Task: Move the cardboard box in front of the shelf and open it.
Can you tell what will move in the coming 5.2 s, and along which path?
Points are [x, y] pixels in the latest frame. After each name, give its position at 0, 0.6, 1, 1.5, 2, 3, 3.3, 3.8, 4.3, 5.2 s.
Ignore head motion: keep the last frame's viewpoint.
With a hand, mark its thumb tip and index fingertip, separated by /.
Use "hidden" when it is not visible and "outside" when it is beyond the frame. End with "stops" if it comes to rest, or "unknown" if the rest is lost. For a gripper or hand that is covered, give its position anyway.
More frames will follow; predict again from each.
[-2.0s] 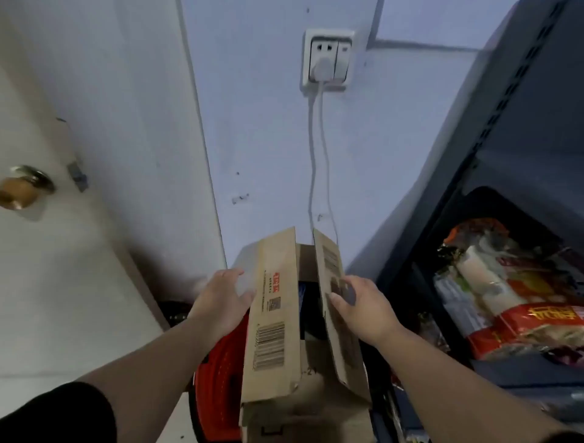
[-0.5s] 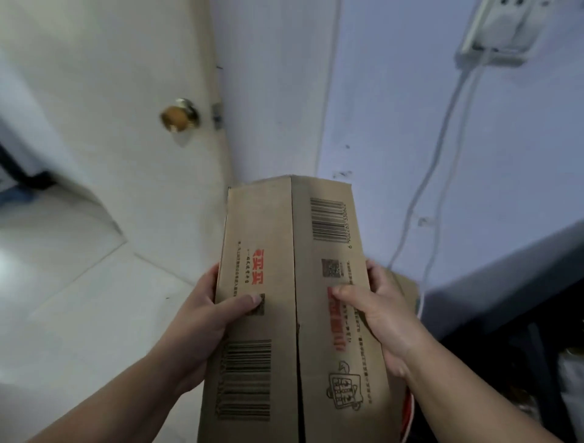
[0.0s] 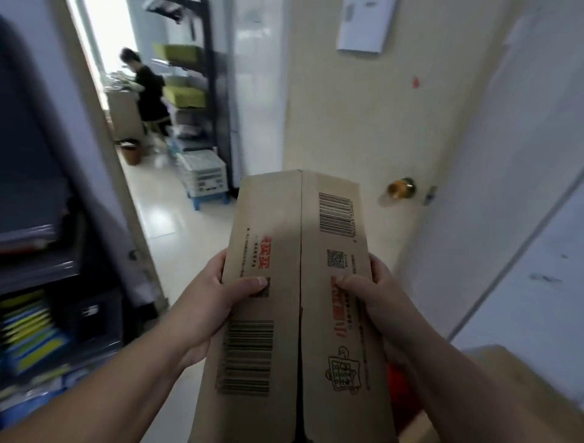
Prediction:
brown cardboard box: [299, 315] outside outside hidden hidden hidden hidden hidden hidden hidden
left hand: [268, 288]/[261, 257] outside unknown
right hand: [336, 280]/[344, 254] outside outside unknown

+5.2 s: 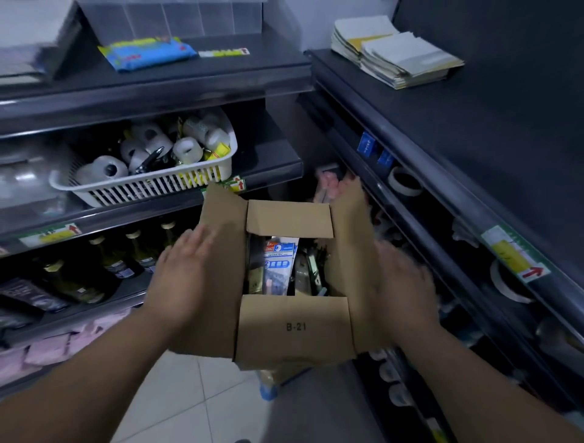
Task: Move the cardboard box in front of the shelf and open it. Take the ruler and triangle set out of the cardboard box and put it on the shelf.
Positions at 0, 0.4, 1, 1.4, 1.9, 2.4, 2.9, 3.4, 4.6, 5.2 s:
brown cardboard box: [290, 279] [286, 281] [284, 275] [291, 288] [281, 294] [278, 284] [278, 284] [277, 281] [277, 272] [286, 284]
left hand: [197, 268]/[216, 226] [250, 285]/[237, 272] [280, 292]/[270, 285] [288, 337]/[284, 304] [276, 371]/[262, 306] [291, 375]/[291, 336] [251, 248]/[249, 207] [245, 210]/[268, 197] [254, 238]/[258, 211] [278, 294]/[303, 262]
right hand: [370, 280]/[375, 238] [314, 288]/[332, 275] [314, 288]/[318, 281] [331, 305]/[342, 312] [312, 333]/[325, 340] [335, 318]/[344, 304] [318, 315]/[355, 303] [363, 308]/[364, 298] [350, 310]/[370, 291] [314, 300]/[328, 276]

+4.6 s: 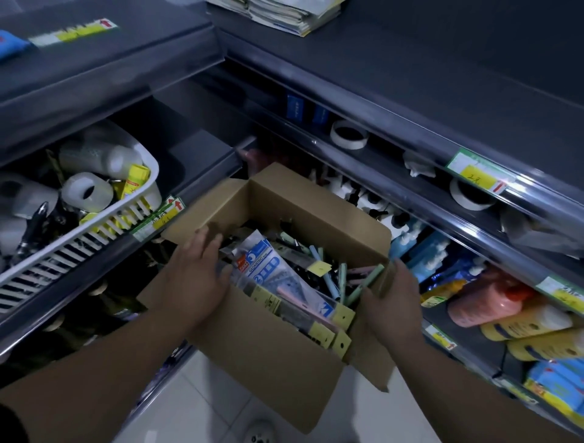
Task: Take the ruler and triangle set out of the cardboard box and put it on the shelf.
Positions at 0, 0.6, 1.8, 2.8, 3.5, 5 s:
brown cardboard box: [278, 288] [290, 293] stops
bunch of clear rulers with yellow tabs: [301, 318] [301, 318] [301, 318] [297, 305] [301, 272] [310, 278]
blue and white triangle set packs: [278, 277] [288, 278] [286, 278] [241, 270] [237, 264] [228, 264]
few clear rulers with yellow tabs: hidden hidden hidden [234, 254] [234, 255] [215, 276]
left hand: [231, 261]/[218, 229] [284, 306]/[290, 259] [285, 273]/[279, 274] [240, 247]/[231, 235] [242, 247]/[231, 229] [237, 239]/[218, 212]
right hand: [365, 288]/[373, 260] [322, 294]/[321, 262] [307, 265]/[310, 270] [280, 278]/[281, 252] [290, 256]/[291, 260] [313, 277]/[321, 280]

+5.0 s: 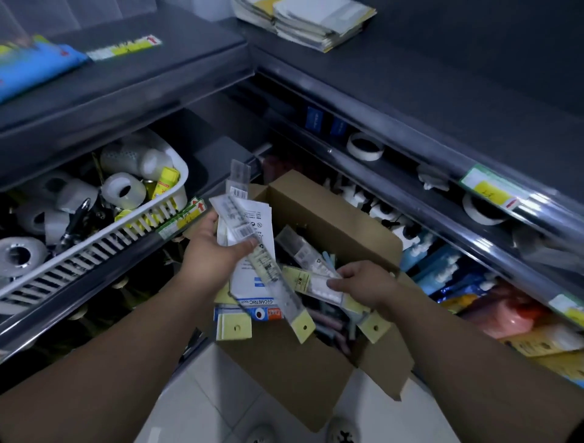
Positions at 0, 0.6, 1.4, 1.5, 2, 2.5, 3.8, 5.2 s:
bunch of clear rulers with yellow tabs: [324, 281] [540, 220] outside outside outside outside outside outside
blue and white triangle set packs: [250, 263] [408, 214] outside outside [536, 124] [554, 141] [564, 141] outside
single clear ruler with yellow tab: [263, 265] [424, 223] outside outside [549, 131] [569, 150] outside hidden
few clear rulers with yellow tabs: [235, 274] [387, 211] outside outside [522, 120] [535, 137] [541, 141] outside
left hand: [258, 240]/[241, 215] [422, 189]/[401, 162] outside outside [558, 101]/[536, 85] [578, 116]/[559, 100] [578, 123]/[553, 104] outside
right hand: [326, 281]/[334, 284] [546, 228]/[528, 237] outside outside outside outside outside outside

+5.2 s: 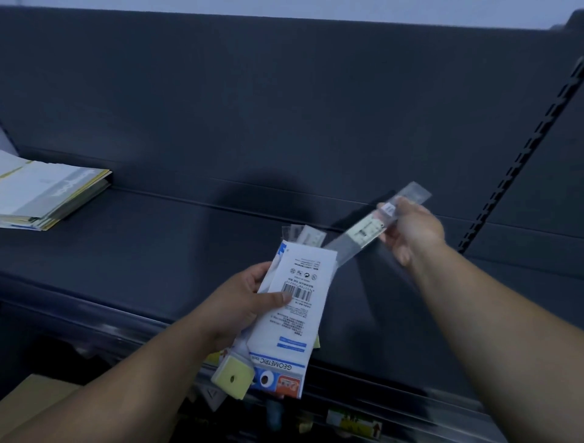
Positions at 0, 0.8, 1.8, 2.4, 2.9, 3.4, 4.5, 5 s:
bunch of clear rulers with yellow tabs: [308, 237] [299, 283] [239, 252] [166, 244] [159, 237] [154, 248] stops
blue and white triangle set packs: [290, 318] [275, 284] [325, 290] [257, 275] [271, 275] [302, 281] [282, 286] [283, 274]
few clear rulers with yellow tabs: [251, 343] [254, 289] [312, 298] [242, 281] [254, 280] [279, 276] [249, 275] [236, 288]
single blue and white triangle set pack: hidden hidden hidden hidden hidden [307, 281] [285, 288] [289, 278]
left hand: [289, 300]/[292, 271] [267, 265]/[263, 253] [221, 280]/[233, 247] [166, 267]/[173, 238] [195, 246]/[194, 228] [286, 272]/[267, 262] [269, 258]/[248, 245] [255, 272]/[245, 258]
right hand: [399, 200]/[394, 201] [301, 240]/[298, 263] [315, 273]/[316, 274] [250, 258]/[255, 261] [260, 258]/[263, 256] [299, 264]/[292, 263] [282, 271]/[276, 264] [284, 263]/[282, 254]

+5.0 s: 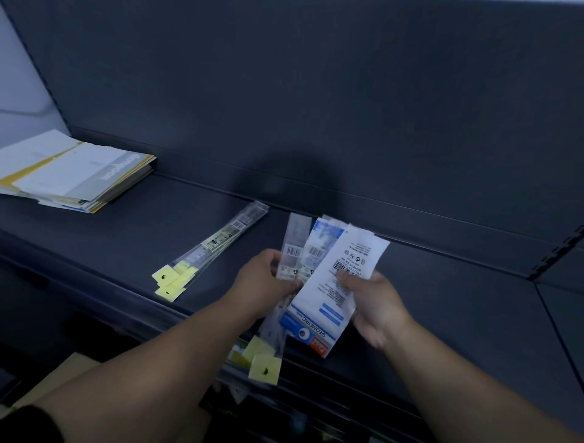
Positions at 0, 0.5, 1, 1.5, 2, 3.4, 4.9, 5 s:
bunch of clear rulers with yellow tabs: [212, 249] [212, 249] [213, 230] [222, 221] [221, 231] [205, 246] stops
blue and white triangle set packs: [333, 285] [319, 279] [307, 284] [310, 288] [304, 280] [294, 268] [300, 274] [299, 269]
few clear rulers with yellow tabs: [283, 297] [225, 233] [228, 229] [233, 222] [227, 232] [205, 245] stops
single blue and white triangle set pack: [339, 290] [332, 283] [318, 287] [321, 292] [316, 282] [310, 269] [351, 264] [349, 286]
left hand: [302, 280]/[292, 263] [229, 229]/[222, 209] [223, 250]/[211, 234] [233, 232]/[215, 213] [226, 251]/[213, 232] [278, 251]/[283, 259] [303, 251]/[301, 261] [296, 253]/[300, 261]
right hand: [335, 273]/[332, 264] [328, 267]/[325, 260] [315, 271]/[311, 264] [319, 274]/[314, 267] [313, 263]/[308, 258] [313, 249]/[309, 252] [361, 257]/[360, 266] [351, 267]/[351, 270]

